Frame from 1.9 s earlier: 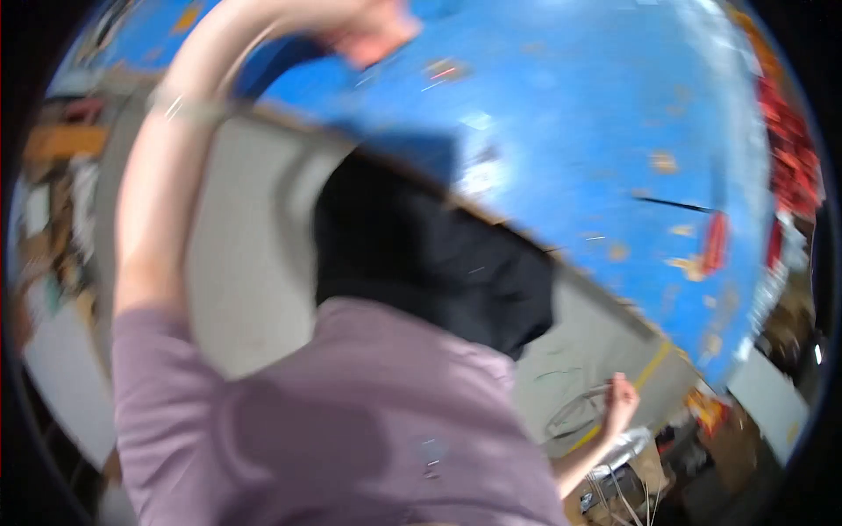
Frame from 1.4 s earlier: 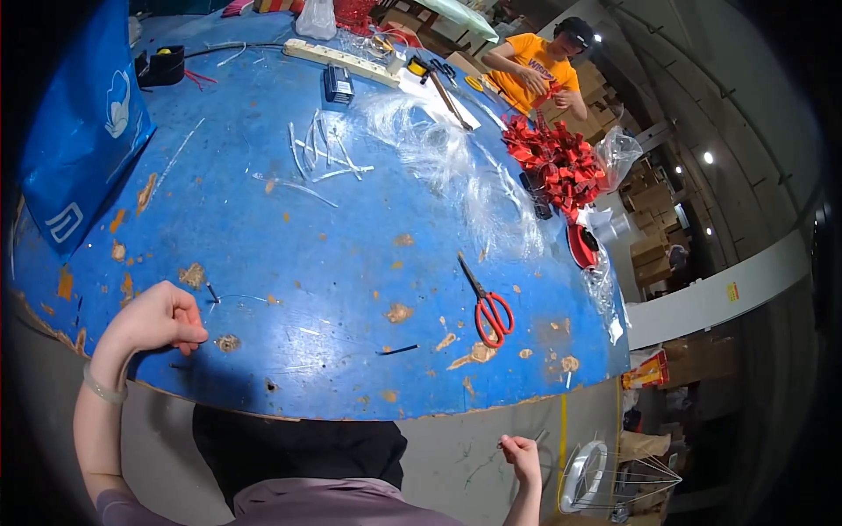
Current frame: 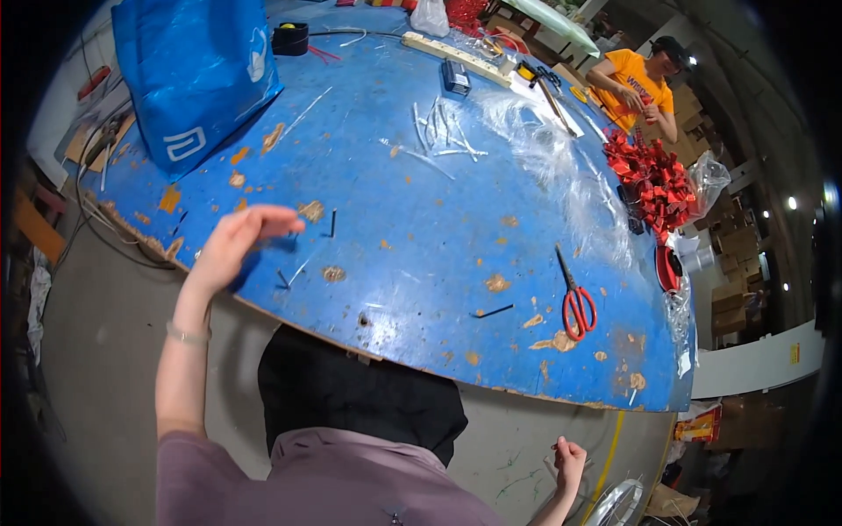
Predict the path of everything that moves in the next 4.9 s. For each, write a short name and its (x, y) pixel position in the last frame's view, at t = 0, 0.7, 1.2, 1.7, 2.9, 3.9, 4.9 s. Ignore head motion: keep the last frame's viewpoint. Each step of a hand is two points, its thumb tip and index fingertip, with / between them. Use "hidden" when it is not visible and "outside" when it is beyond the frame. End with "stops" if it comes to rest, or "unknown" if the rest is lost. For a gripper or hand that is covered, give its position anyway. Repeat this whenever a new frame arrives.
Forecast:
thin silver wire: (382, 309) (388, 314) (380, 291) (354, 273) (371, 369) (402, 283) (378, 272)
left hand: (281, 234)/(294, 228) (307, 265)/(297, 269) (304, 252)/(298, 261) (467, 359)/(473, 304) (221, 311)/(228, 342) (320, 212)/(329, 201) (480, 370)/(474, 306)
right hand: (561, 439)/(554, 450) (558, 435)/(551, 446) (553, 439)/(547, 451) (555, 460)/(547, 473) (576, 441)/(575, 440) (569, 396)/(571, 413) (550, 438)/(545, 450)

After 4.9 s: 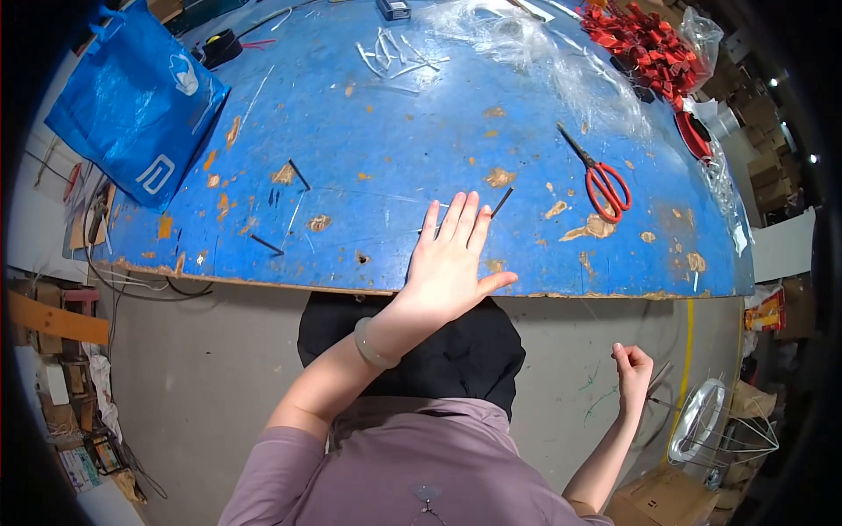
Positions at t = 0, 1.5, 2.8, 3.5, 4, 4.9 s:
thin silver wire: (388, 210) (410, 229) (405, 211) (396, 219) (402, 217) (388, 220)
left hand: (511, 276)/(482, 206) (288, 320)/(304, 343) (313, 179)/(312, 165) (551, 345)/(553, 309) (488, 407)/(473, 418) (280, 162)/(286, 167)
right hand: (617, 342)/(615, 358) (627, 379)/(628, 376) (651, 244)/(652, 254) (631, 413)/(631, 416) (624, 445)/(625, 441) (586, 150)/(591, 163)

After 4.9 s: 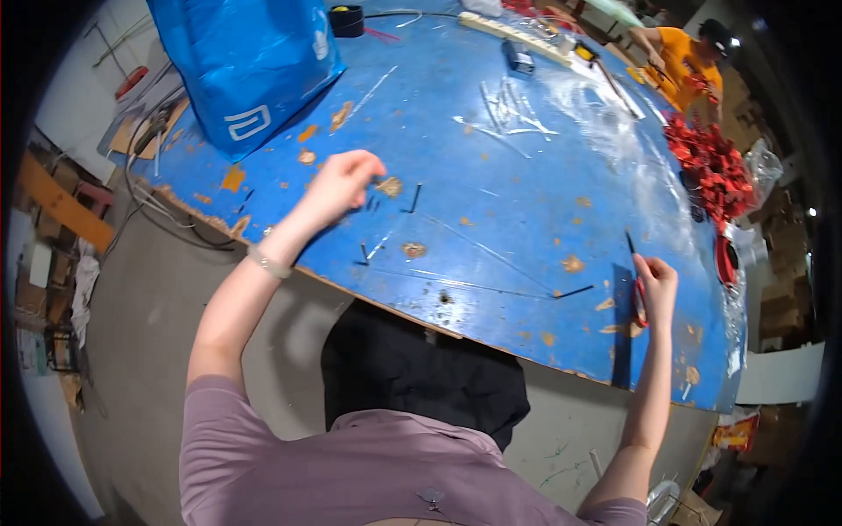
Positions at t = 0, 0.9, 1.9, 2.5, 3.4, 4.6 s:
thin silver wire: (460, 263) (451, 248) (446, 280) (447, 260) (443, 231) (469, 270)
left hand: (378, 169)/(380, 176) (454, 213)/(462, 185) (325, 327)/(352, 336) (348, 144)/(358, 149) (567, 331)/(570, 279) (346, 378)/(341, 396)
right hand: (638, 256)/(638, 266) (602, 487)/(596, 495) (607, 461)/(609, 459) (637, 226)/(636, 225) (603, 492)/(600, 506) (615, 485)/(615, 483)

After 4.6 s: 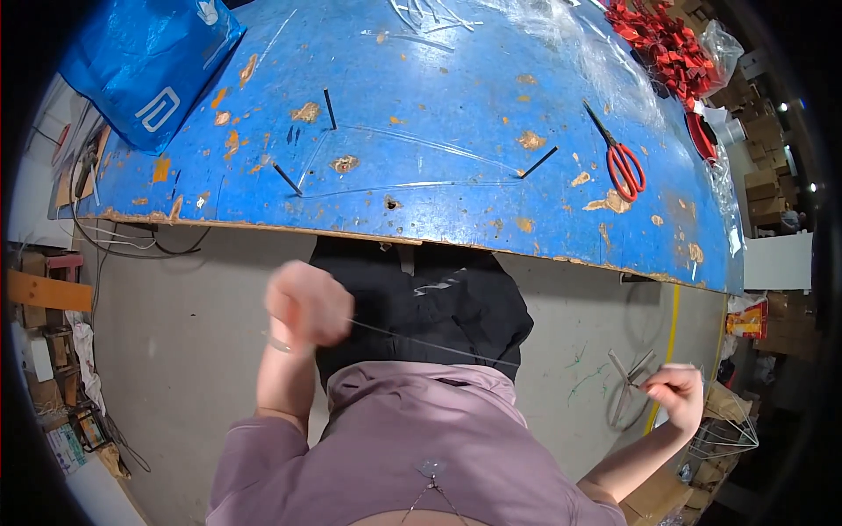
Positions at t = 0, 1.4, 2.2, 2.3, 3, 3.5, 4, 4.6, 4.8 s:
thin silver wire: (408, 164) (402, 173) (411, 170) (407, 167) (384, 162) (389, 173) (400, 170) (417, 166) (417, 164)
left hand: (293, 322)/(302, 346) (588, 332)/(597, 289) (421, 360)/(414, 378) (380, 339)/(377, 356) (215, 112)/(231, 115) (300, 108)/(301, 97) (610, 427)/(616, 400) (235, 253)/(250, 268) (210, 129)/(226, 145)
right hand: (647, 389)/(645, 387) (609, 392)/(606, 400) (622, 385)/(622, 382) (621, 383)/(621, 379) (580, 116)/(579, 121) (628, 209)/(632, 222) (600, 419)/(601, 424) (633, 338)/(631, 335) (622, 188)/(616, 193)

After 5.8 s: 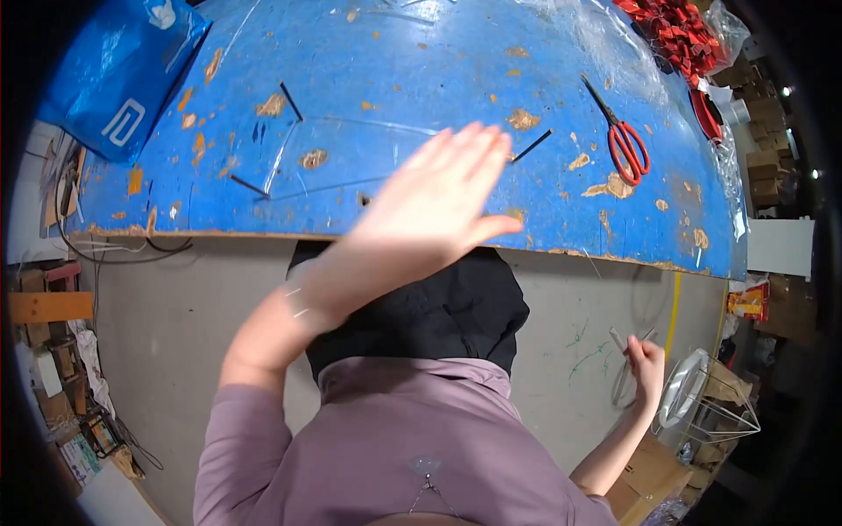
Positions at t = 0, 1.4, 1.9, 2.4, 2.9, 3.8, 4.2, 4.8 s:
thin silver wire: (355, 155) (365, 162) (370, 163) (384, 164) (397, 164) (390, 154) (383, 152) (388, 158)
left hand: (510, 218)/(502, 146) (199, 96)/(216, 108) (261, 73)/(269, 85) (306, 77)/(301, 81) (226, 52)/(227, 42) (315, 295)/(312, 307) (176, 137)/(188, 143) (295, 118)/(295, 106)
right hand: (630, 337)/(627, 358) (620, 119)/(615, 132) (659, 152)/(665, 168) (663, 116)/(667, 129) (632, 322)/(633, 331) (634, 391)/(633, 388) (622, 190)/(617, 191) (615, 157)/(620, 175)

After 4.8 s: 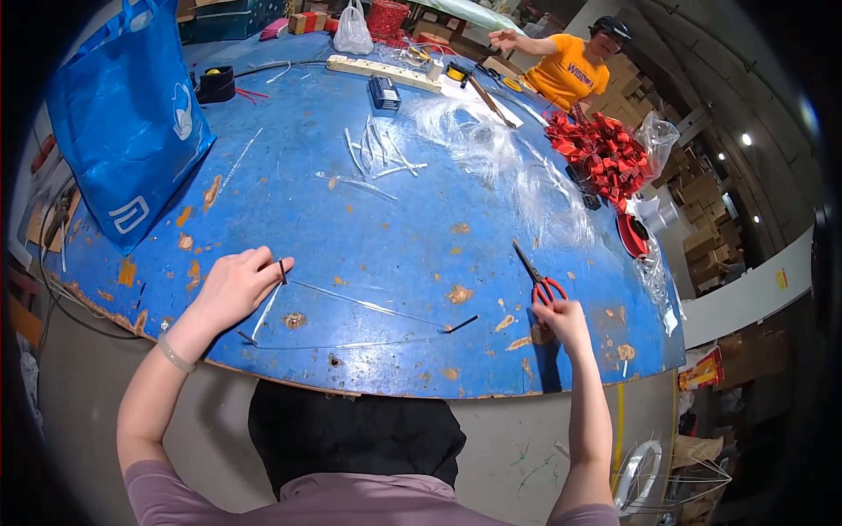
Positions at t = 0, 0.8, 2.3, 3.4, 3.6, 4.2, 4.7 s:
thin silver wire: (349, 320) (358, 304) (335, 333) (338, 319) (356, 307) (355, 317) (358, 335)
left hand: (278, 274)/(279, 263) (274, 302)/(276, 282) (192, 298)/(206, 316) (260, 280)/(257, 275) (292, 292)/(296, 275) (464, 486)/(458, 494) (206, 389)/(220, 403)
right hand: (538, 306)/(543, 320) (532, 504)/(534, 512) (489, 315)/(494, 308) (550, 387)/(557, 404) (551, 462)/(551, 476) (534, 506)/(533, 505) (513, 396)/(516, 392)

